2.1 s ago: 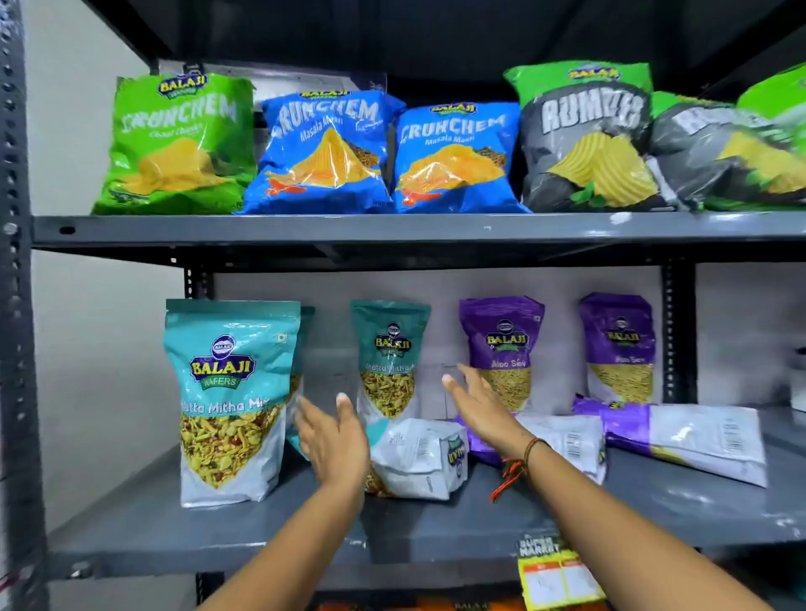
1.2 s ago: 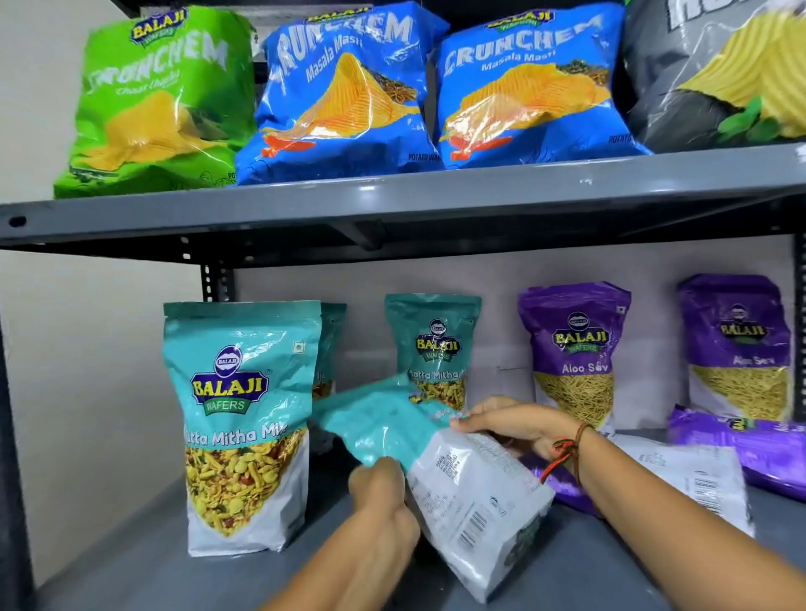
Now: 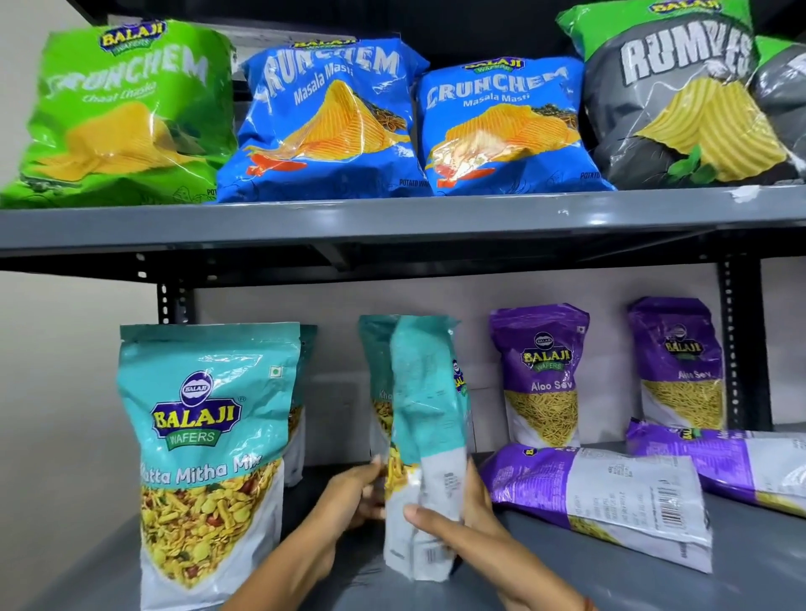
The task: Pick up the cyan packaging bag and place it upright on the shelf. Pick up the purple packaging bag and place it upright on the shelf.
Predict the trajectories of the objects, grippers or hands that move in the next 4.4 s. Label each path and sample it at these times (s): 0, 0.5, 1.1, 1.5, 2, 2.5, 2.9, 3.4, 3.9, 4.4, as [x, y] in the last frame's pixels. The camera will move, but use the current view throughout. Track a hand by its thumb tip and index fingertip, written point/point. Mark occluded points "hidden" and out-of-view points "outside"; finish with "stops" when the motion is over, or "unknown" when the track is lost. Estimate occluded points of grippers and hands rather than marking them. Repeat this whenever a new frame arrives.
cyan Balaji Khatta Mitha Mix bag: [426, 447] [417, 434] [406, 436] [395, 433] stops
purple Balaji Aloo Sev bag: [602, 501] [602, 501] [602, 501] [602, 501] [594, 493] [586, 402] [587, 417] [601, 423] [591, 425] [589, 420]
left hand: [384, 457]/[393, 487] [408, 519]/[387, 467] [417, 522]/[379, 470] [540, 481]/[464, 429] [647, 511]/[630, 517] [580, 427]/[586, 397] [563, 454]/[574, 431] [560, 419]/[579, 457] [596, 467]/[542, 446] [641, 520]/[565, 466]
right hand: [397, 521]/[447, 441] [453, 499]/[451, 465] [436, 527]/[437, 472] [528, 426]/[534, 395] [595, 449]/[619, 475] [621, 400]/[610, 389] [625, 443]/[631, 421] [628, 513]/[621, 443] [646, 481]/[615, 450] [642, 473]/[627, 457]

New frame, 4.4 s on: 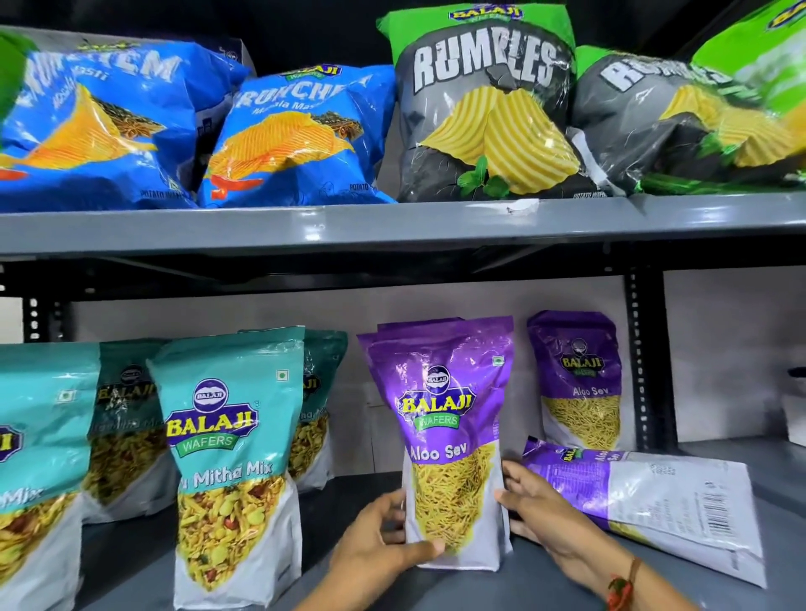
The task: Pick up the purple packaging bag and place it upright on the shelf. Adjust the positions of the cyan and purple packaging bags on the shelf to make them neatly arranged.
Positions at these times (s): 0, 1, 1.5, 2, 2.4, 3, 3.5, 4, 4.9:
purple Balaji Aloo Sev bag: [652, 506] [652, 506] [688, 482] [672, 427] [664, 426] [669, 433] [639, 427] [640, 426] [665, 430]
left hand: [451, 558]/[419, 493] [689, 541]/[673, 551] [669, 534]/[654, 496] [603, 470]/[636, 440] [571, 434]/[607, 450] [657, 486]/[632, 464] [690, 512]/[615, 471] [692, 531]/[621, 473] [481, 469]/[374, 411]
right hand: [499, 500]/[481, 484] [682, 435]/[677, 445] [679, 451]/[673, 473] [699, 455]/[682, 432] [707, 510]/[700, 466] [705, 502]/[692, 460] [694, 487]/[677, 461] [714, 529]/[673, 471] [569, 494]/[575, 413]

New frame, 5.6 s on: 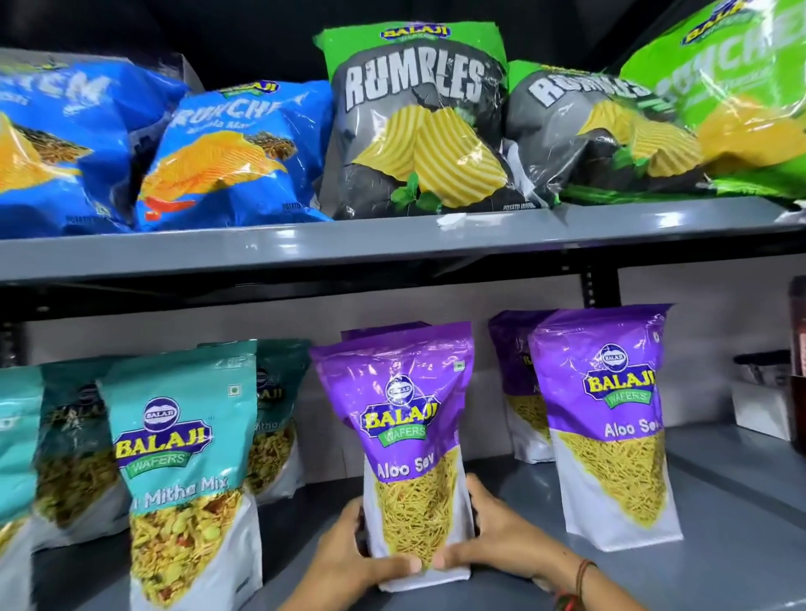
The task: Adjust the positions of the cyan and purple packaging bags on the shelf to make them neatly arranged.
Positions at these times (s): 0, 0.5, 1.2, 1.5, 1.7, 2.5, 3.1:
cyan Balaji Khatta Mitha Mix bag: [188, 476] [188, 476] [203, 480] [207, 481] [209, 485] [215, 480] [215, 480]
purple Balaji Aloo Sev bag: [407, 456] [425, 458] [419, 454] stops
cyan Balaji Khatta Mitha Mix bag: [16, 491] [16, 491] [16, 491] [16, 491] [16, 491] [16, 491] [11, 511]
left hand: [421, 586]/[390, 507] [425, 563]/[359, 477] outside/[146, 545] outside/[165, 551] outside/[163, 557] outside outside
right hand: [426, 565]/[441, 477] [439, 542]/[487, 431] outside/[241, 497] outside/[231, 527] outside/[229, 526] outside/[29, 498] outside/[12, 569]

